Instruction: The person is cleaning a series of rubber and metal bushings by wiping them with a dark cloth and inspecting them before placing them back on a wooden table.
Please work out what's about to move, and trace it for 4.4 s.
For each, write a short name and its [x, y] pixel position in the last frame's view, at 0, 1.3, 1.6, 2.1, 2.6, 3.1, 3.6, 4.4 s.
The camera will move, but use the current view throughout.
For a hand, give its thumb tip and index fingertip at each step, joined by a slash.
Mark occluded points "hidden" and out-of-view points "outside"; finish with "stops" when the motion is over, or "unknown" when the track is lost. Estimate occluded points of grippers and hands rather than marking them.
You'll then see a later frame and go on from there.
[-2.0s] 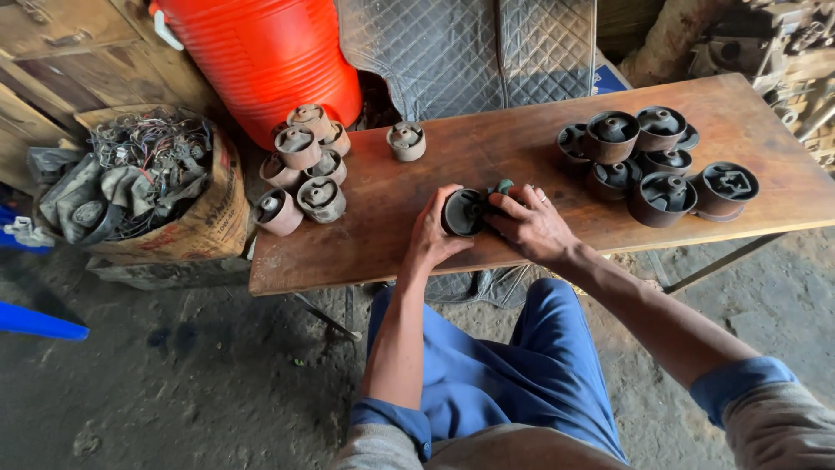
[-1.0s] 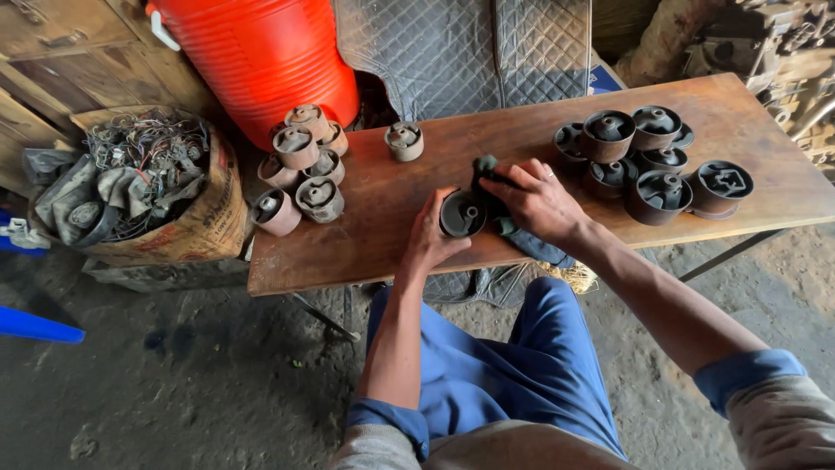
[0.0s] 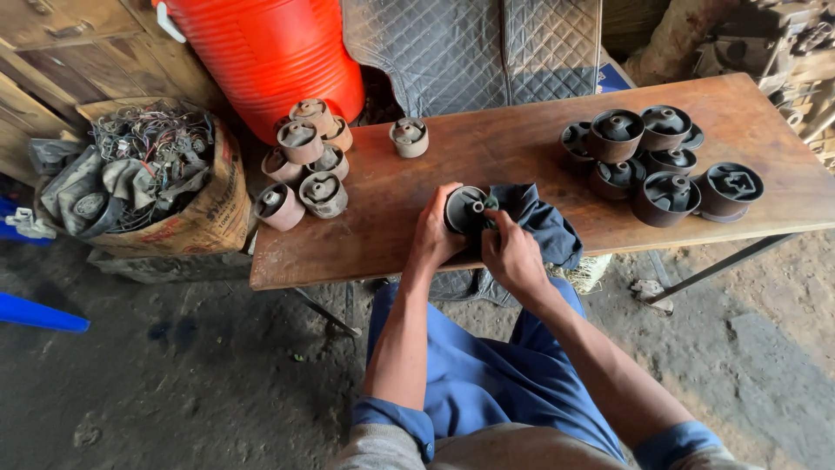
rusty metal and rubber bushing: [467, 211] [461, 204] [454, 206] [443, 208] [454, 203] [455, 207] [461, 208] [463, 210]
dark green cloth: [491, 213] [524, 196] [437, 205] [431, 186] [485, 206] [514, 144] [498, 150] [498, 150]
dark blue cloth: [543, 226] [543, 226] [543, 226] [543, 226] [543, 226] [543, 226] [522, 209] [495, 166]
left hand: [472, 235]/[462, 183] [479, 220]/[447, 177] [437, 183]/[443, 184] [465, 202]/[448, 193] [477, 216]/[443, 180] [477, 221]/[446, 185] [482, 228]/[435, 180] [486, 223]/[444, 195]
right hand: [485, 234]/[481, 214] [544, 178]/[552, 158] [432, 222]/[440, 204] [442, 183]/[438, 175] [476, 177]/[475, 171] [525, 122]/[542, 104] [531, 197]/[540, 187] [549, 145]/[520, 144]

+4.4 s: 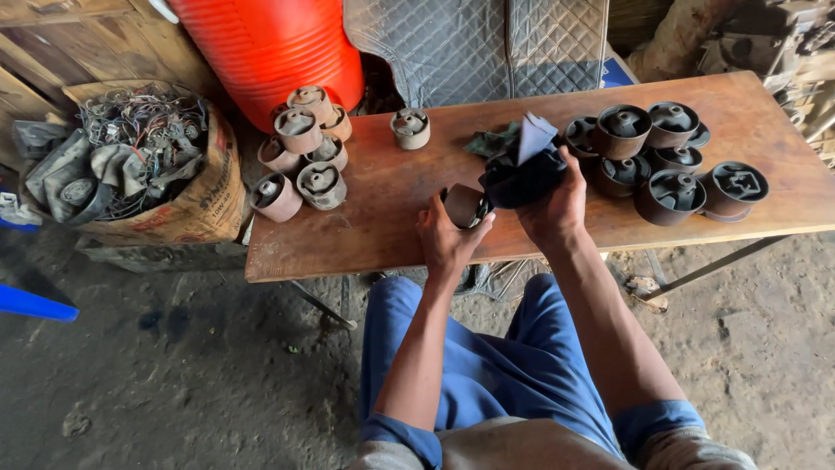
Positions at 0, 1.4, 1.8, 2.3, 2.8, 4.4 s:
dark blue cloth: [524, 170] [460, 190] [462, 213] [445, 201] [453, 192] [464, 207]
left hand: [490, 220]/[447, 191] [482, 224]/[447, 196] [471, 224]/[450, 196] [462, 212]/[460, 209] [475, 218]/[448, 198] [423, 219]/[432, 202]
right hand: [559, 142]/[529, 141] [465, 180]/[467, 201] [467, 225]/[464, 200] [452, 207]/[451, 180] [455, 188]/[459, 194] [456, 225]/[457, 209]

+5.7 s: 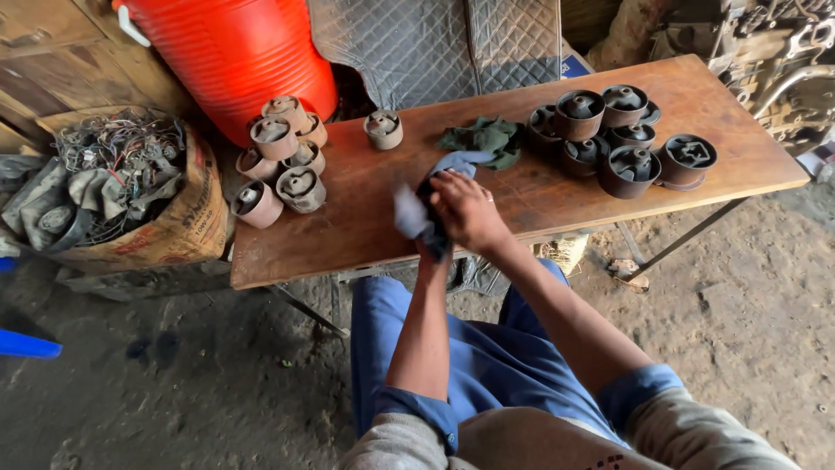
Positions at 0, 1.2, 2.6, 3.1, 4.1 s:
dark blue cloth: [429, 202] [419, 207] [418, 202] [420, 207] [526, 213]
left hand: [453, 202]/[426, 186] [459, 179]/[443, 187] [467, 187]/[439, 215] [456, 194]/[432, 202] [460, 209]/[426, 199]
right hand: [435, 190]/[434, 187] [425, 176]/[426, 172] [423, 173]/[440, 189] [432, 204]/[425, 192] [516, 186]/[499, 194]

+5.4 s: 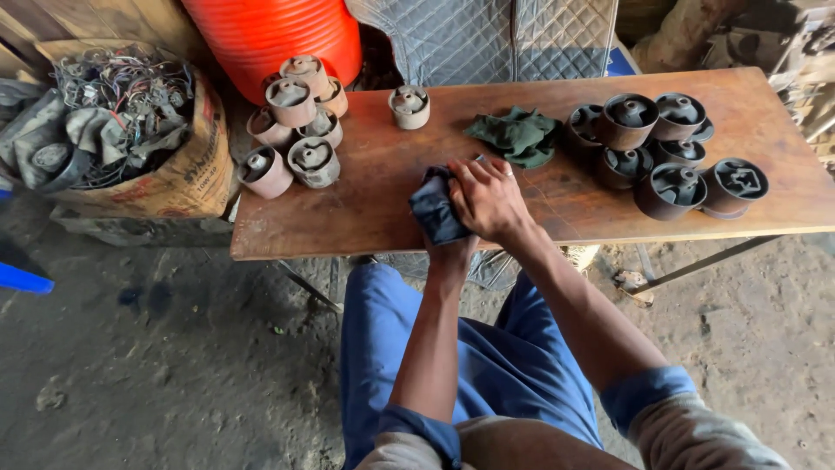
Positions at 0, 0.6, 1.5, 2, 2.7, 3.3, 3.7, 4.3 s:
dark blue cloth: [438, 206] [442, 210] [442, 213] [442, 210] [548, 250] [541, 223] [470, 193] [446, 192]
left hand: [480, 196]/[458, 179] [483, 198]/[462, 182] [496, 201]/[456, 175] [488, 202]/[453, 191] [487, 201]/[436, 196] [491, 202]/[445, 176] [451, 198]/[449, 190] [477, 201]/[434, 177]
right hand: [451, 183]/[448, 164] [453, 217]/[449, 185] [446, 177]/[451, 176] [455, 225]/[447, 198] [574, 226]/[555, 212] [579, 193]/[545, 179] [438, 234]/[445, 197] [430, 195]/[446, 169]

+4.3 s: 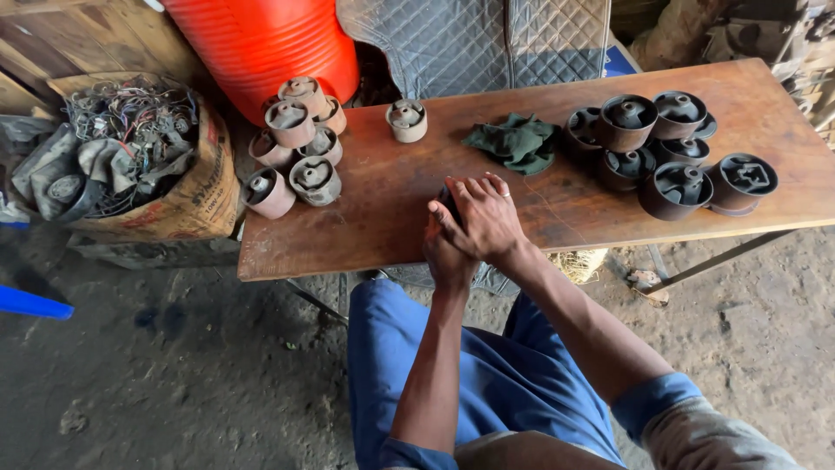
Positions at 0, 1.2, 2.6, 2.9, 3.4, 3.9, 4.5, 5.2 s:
dark blue cloth: [447, 205] [467, 201] [479, 218] [549, 250] [532, 230] [463, 192] [484, 231] [476, 208]
left hand: [480, 213]/[436, 190] [465, 221]/[449, 197] [479, 220]/[448, 205] [488, 220]/[451, 213] [496, 219]/[448, 185] [456, 210]/[452, 196] [471, 230]/[452, 201] [459, 207]/[450, 183]
right hand: [432, 209]/[447, 182] [453, 239]/[459, 208] [509, 235]/[495, 220] [590, 220]/[566, 225] [565, 193]/[544, 195] [448, 211]/[449, 186] [440, 181]/[463, 202] [472, 244]/[462, 224]

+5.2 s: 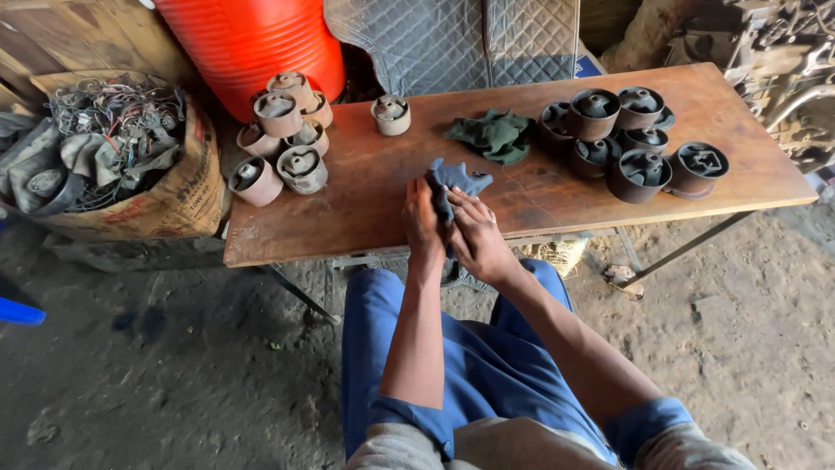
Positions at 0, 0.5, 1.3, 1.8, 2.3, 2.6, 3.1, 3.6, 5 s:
dark blue cloth: [453, 188] [538, 220] [489, 202] [480, 208] [483, 193] [482, 188] [507, 213] [488, 237] [464, 218]
left hand: [438, 194]/[429, 170] [469, 177]/[461, 159] [445, 136]/[459, 160] [463, 223]/[464, 158] [457, 216]/[465, 159] [454, 211]/[460, 161] [456, 213]/[458, 156] [456, 211]/[455, 156] [454, 209]/[444, 155]
right hand: [449, 222]/[440, 204] [573, 186]/[557, 195] [485, 196]/[485, 181] [473, 198]/[471, 185] [467, 166]/[460, 161] [465, 166]/[462, 164] [470, 180]/[467, 171] [464, 201]/[464, 194] [453, 218]/[456, 201]

